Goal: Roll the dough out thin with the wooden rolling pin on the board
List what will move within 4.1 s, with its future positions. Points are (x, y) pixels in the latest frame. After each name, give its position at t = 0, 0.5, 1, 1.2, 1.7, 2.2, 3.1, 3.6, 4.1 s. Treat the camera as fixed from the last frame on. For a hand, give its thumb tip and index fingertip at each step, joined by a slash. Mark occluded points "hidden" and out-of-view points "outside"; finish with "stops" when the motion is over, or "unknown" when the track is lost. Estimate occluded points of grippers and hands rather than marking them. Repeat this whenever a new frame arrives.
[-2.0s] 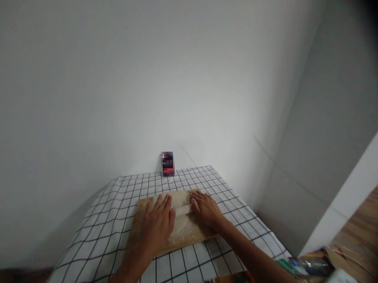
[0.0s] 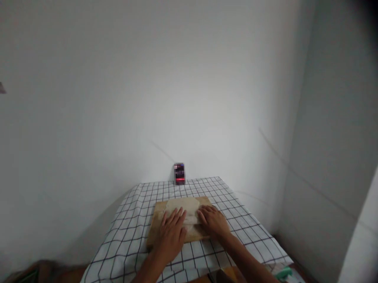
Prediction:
wooden rolling pin: (190, 220) (190, 208) (189, 210) (188, 210) (190, 209) (190, 208) (188, 214) (196, 211) (196, 211)
left hand: (184, 229)/(188, 213) (182, 197)/(185, 195) (179, 201)/(183, 195) (179, 204)/(181, 198) (181, 199)/(183, 196) (181, 199)/(185, 195) (181, 221)/(182, 205) (166, 207)/(167, 201) (156, 206)/(162, 201)
right hand: (199, 212)/(198, 213) (203, 201)/(202, 201) (201, 202)/(199, 200) (200, 201)/(198, 202) (200, 201)/(200, 203) (200, 201)/(200, 202) (199, 207)/(199, 206) (207, 219)/(208, 216) (210, 225)/(204, 215)

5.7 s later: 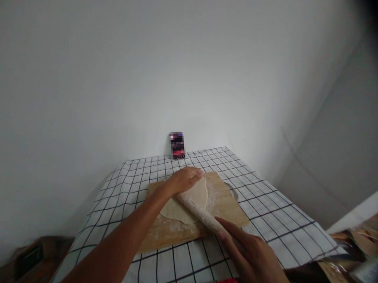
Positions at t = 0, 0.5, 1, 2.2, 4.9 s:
left hand: (203, 173)/(205, 176) (198, 174)/(201, 173) (192, 181)/(194, 175) (205, 166)/(205, 173) (202, 212)/(201, 205)

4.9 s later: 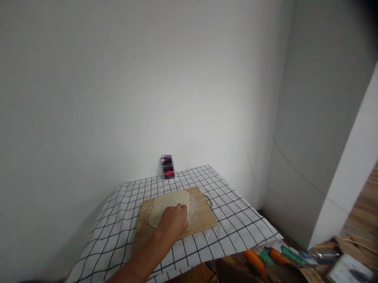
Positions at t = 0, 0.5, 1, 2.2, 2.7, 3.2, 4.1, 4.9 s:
wooden rolling pin: hidden hidden (214, 222) (177, 211) (179, 215) (177, 209) stops
left hand: (184, 219)/(184, 214) (177, 210)/(179, 213) (167, 234)/(176, 229) (164, 197)/(166, 194) (166, 203)/(168, 196) (164, 197)/(166, 195) (162, 193)/(163, 196) (165, 195)/(164, 200)

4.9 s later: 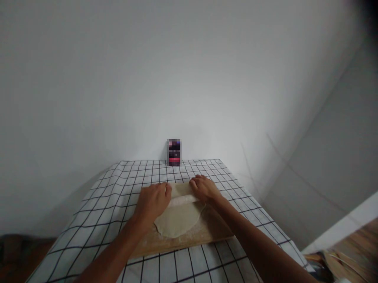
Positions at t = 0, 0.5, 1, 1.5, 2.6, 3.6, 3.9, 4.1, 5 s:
wooden rolling pin: (181, 200) (175, 193) (177, 195) (181, 203) (182, 196) (186, 213) (185, 202) (181, 192) (183, 198)
left hand: (169, 186)/(167, 190) (166, 172)/(162, 179) (166, 178)/(164, 184) (169, 195)/(169, 188) (172, 183)/(170, 180) (178, 221)/(180, 201) (179, 197)/(176, 189) (175, 179)/(170, 183) (172, 193)/(172, 187)
right hand: (192, 180)/(192, 186) (187, 172)/(190, 176) (190, 178)/(190, 180) (196, 188)/(193, 188) (192, 178)/(191, 182) (202, 208)/(199, 194) (195, 186)/(193, 186) (190, 175)/(192, 181) (197, 187)/(193, 185)

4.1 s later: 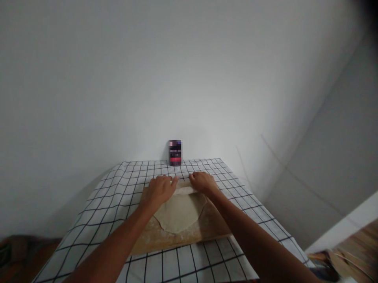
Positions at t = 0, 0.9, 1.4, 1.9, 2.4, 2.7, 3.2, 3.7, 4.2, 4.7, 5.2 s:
wooden rolling pin: (182, 191) (185, 197) (188, 213) (185, 203) (187, 216) (188, 225) (190, 202) (192, 214) (189, 209) (182, 194) (185, 201)
left hand: (177, 178)/(172, 183) (173, 192)/(174, 186) (176, 220)/(181, 204) (176, 190)/(176, 183) (175, 210)/(174, 195) (176, 218)/(176, 199) (178, 188)/(175, 180) (183, 209)/(181, 195) (183, 203)/(179, 193) (176, 176)/(170, 184) (177, 191)/(173, 185)
right hand: (191, 175)/(193, 181) (198, 186)/(195, 185) (204, 204)/(199, 203) (200, 194)/(198, 186) (201, 215)/(199, 201) (203, 227)/(198, 211) (197, 183)/(195, 183) (204, 206)/(199, 198) (200, 194)/(196, 187) (191, 172)/(192, 178) (195, 183)/(193, 184)

